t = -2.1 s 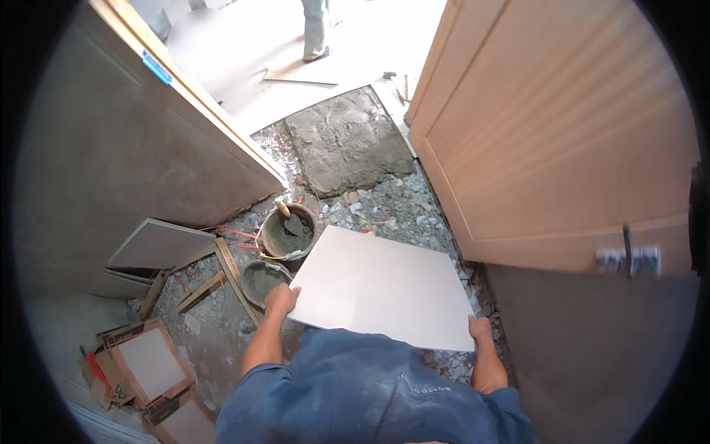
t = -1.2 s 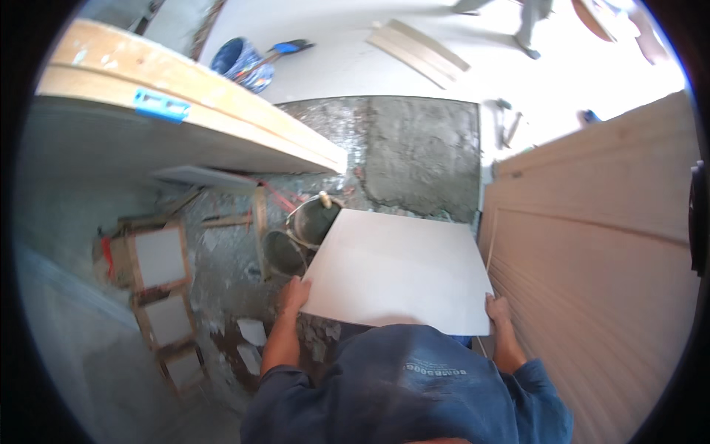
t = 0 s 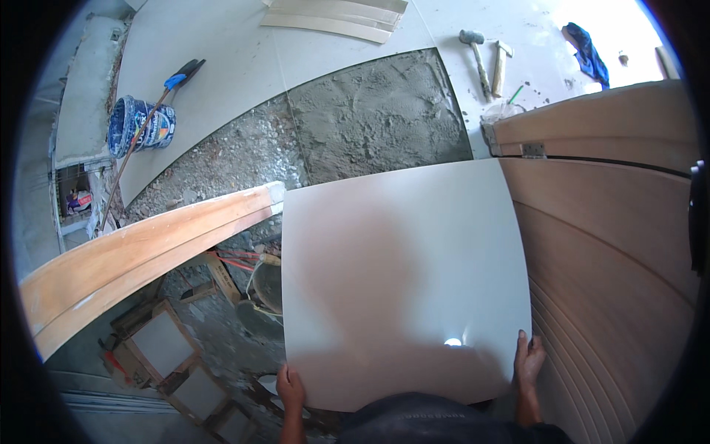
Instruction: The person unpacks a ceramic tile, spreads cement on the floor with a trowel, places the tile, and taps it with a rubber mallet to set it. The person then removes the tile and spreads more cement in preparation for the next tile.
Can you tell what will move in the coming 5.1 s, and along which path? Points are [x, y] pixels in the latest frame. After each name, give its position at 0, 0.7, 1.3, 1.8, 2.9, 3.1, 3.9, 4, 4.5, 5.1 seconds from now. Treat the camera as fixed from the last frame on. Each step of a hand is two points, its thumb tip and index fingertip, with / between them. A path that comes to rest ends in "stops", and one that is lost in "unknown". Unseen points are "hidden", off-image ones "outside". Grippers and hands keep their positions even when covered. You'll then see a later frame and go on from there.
large white ceramic tile: [402, 283] [396, 266] [378, 170] [382, 149] [382, 141] stops
left hand: [290, 368]/[288, 364] [275, 312]/[278, 323] [264, 209]/[269, 214] [283, 193]/[292, 195] [281, 183]/[283, 192] [285, 183]/[292, 188] [291, 178]/[296, 186] [290, 178]/[295, 186] [299, 180]/[305, 186] [327, 203]/[310, 193]
right hand: [523, 334]/[523, 344] [528, 315]/[526, 329] [489, 204]/[487, 212] [476, 169]/[479, 181] [475, 158]/[476, 168] [476, 158]/[477, 167] [457, 173]/[475, 164] [455, 175]/[473, 166] [457, 177]/[475, 166] [453, 171]/[467, 158]

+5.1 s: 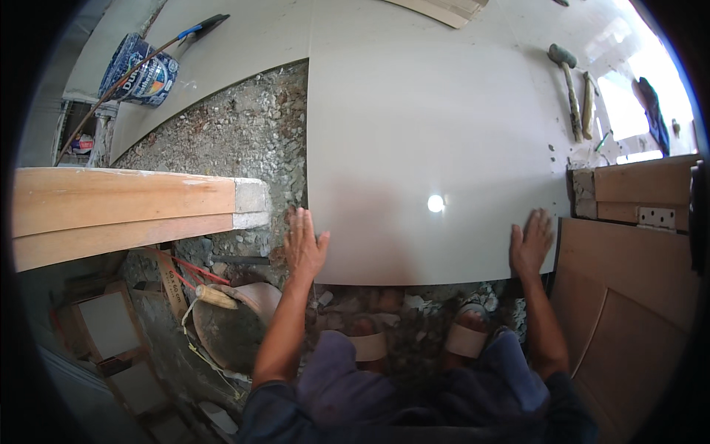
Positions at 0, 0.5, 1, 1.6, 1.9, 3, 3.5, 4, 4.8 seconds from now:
rubber mallet with wooden handle: [569, 82] [569, 82] [569, 82] [571, 83] [492, 56] [367, 74] [361, 71] [366, 65] [427, 205]
left hand: [326, 233]/[306, 212] [329, 227]/[307, 201] [369, 201]/[336, 154] [378, 203]/[348, 156] [381, 201]/[355, 151] [387, 198]/[361, 147] [386, 198]/[362, 146] [387, 198]/[362, 146] [348, 243]/[320, 194]
right hand: [517, 227]/[539, 212] [480, 217]/[501, 193] [563, 118]/[576, 114] [569, 113]/[582, 119] [510, 110]/[513, 117] [396, 127]/[414, 132] [388, 123]/[408, 131] [394, 119]/[411, 126] [445, 254]/[458, 250]

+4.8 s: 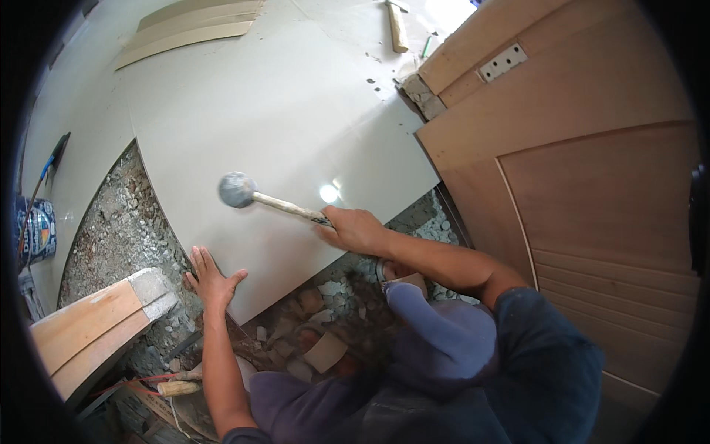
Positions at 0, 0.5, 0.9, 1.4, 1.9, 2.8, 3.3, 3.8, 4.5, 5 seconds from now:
rubber mallet with wooden handle: [272, 202] [286, 216] [287, 226] [290, 223] [344, 223] [354, 208] [342, 200] [334, 175] [303, 131] [302, 137]
left hand: [245, 276]/[200, 249] [241, 275]/[196, 251] [230, 280]/[200, 260] [211, 280]/[186, 265] [285, 251]/[252, 215] [284, 256]/[248, 212] [288, 258]/[252, 211] [276, 208]/[231, 174] [226, 120]/[201, 112] [201, 96]/[177, 94]
right hand: [320, 232]/[332, 222] [333, 241]/[345, 232] [339, 250]/[343, 239] [342, 241]/[349, 229] [377, 250]/[383, 236] [386, 242]/[393, 238] [378, 234]/[384, 224] [373, 206]/[379, 198] [344, 163]/[352, 161] [339, 173]/[347, 166]

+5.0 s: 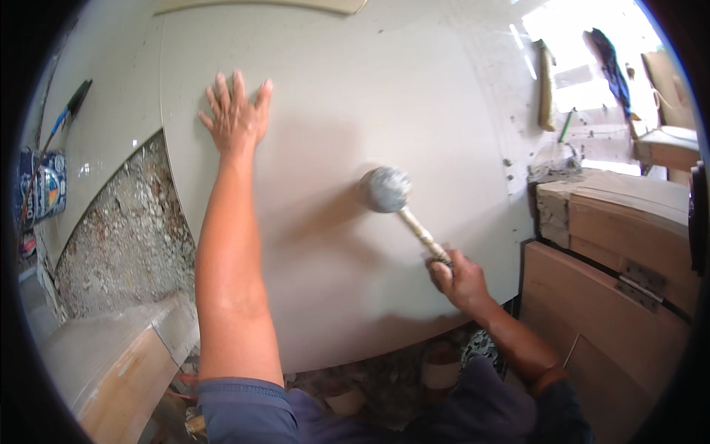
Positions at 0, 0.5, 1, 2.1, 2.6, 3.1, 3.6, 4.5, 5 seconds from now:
rubber mallet with wooden handle: [408, 218] [390, 175] [403, 126] [281, 155] [291, 137] [311, 145] [395, 254] [403, 296] [455, 273]
left hand: [269, 87]/[233, 72] [321, 183]/[284, 153] [324, 184]/[287, 153] [312, 229]/[267, 203] unknown
right hand: [432, 265]/[442, 256] [425, 238]/[432, 228] [430, 193]/[440, 189] [325, 198]/[344, 195] [324, 182]/[346, 179] [368, 222]/[392, 216] [419, 315]/[429, 307] [430, 331]/[436, 318] [464, 313]/[471, 307]

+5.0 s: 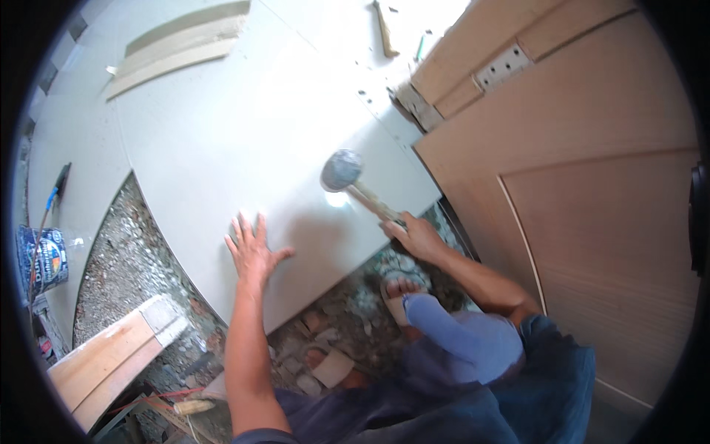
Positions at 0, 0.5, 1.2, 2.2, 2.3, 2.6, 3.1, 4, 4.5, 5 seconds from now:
rubber mallet with wooden handle: [362, 195] [348, 154] [372, 95] [334, 118] [331, 110] [316, 103] [253, 91] [198, 146] [198, 137] [242, 132]
left hand: [291, 256]/[258, 214] [293, 250]/[259, 209] [288, 176]/[256, 155] [293, 169]/[261, 143] [293, 168]/[261, 142] [297, 161]/[262, 138] [231, 186]/[197, 184] [235, 186]/[210, 182] [232, 186]/[208, 179] [229, 182]/[198, 174]
right hand: [387, 227]/[400, 224] [376, 189]/[393, 191] [385, 135]/[397, 134] [352, 147]/[361, 147] [349, 144]/[358, 145] [336, 138]/[345, 143] [256, 129]/[266, 128] [217, 151]/[231, 144] [216, 146]/[232, 141] [272, 165]/[293, 165]

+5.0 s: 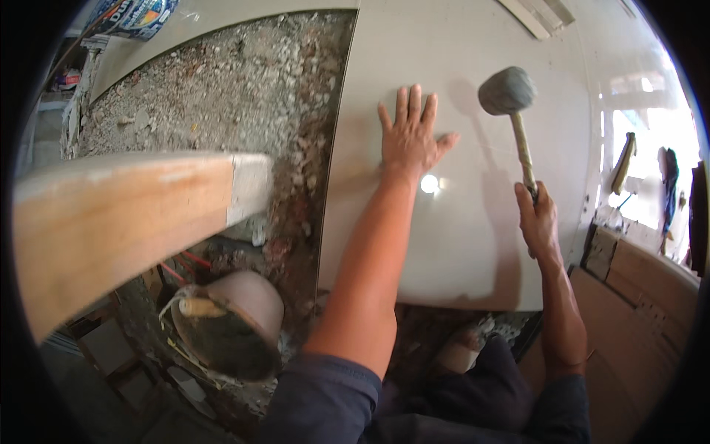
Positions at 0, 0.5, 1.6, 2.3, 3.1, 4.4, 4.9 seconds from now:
rubber mallet with wooden handle: [518, 128] [491, 251] [532, 269] [506, 343] [505, 339] [482, 83] [437, 100]
left hand: [455, 140]/[430, 96] [357, 238]/[370, 185] [448, 253]/[456, 202] [526, 269]/[542, 244] [539, 276]/[555, 256] [435, 202]/[407, 135] [408, 197]/[382, 131]
right hand: [518, 187]/[524, 202] [490, 291]/[494, 283] [517, 308]/[518, 308] [494, 364]/[502, 358] [493, 367]/[497, 362] [503, 158]/[513, 152] [454, 155]/[468, 163]

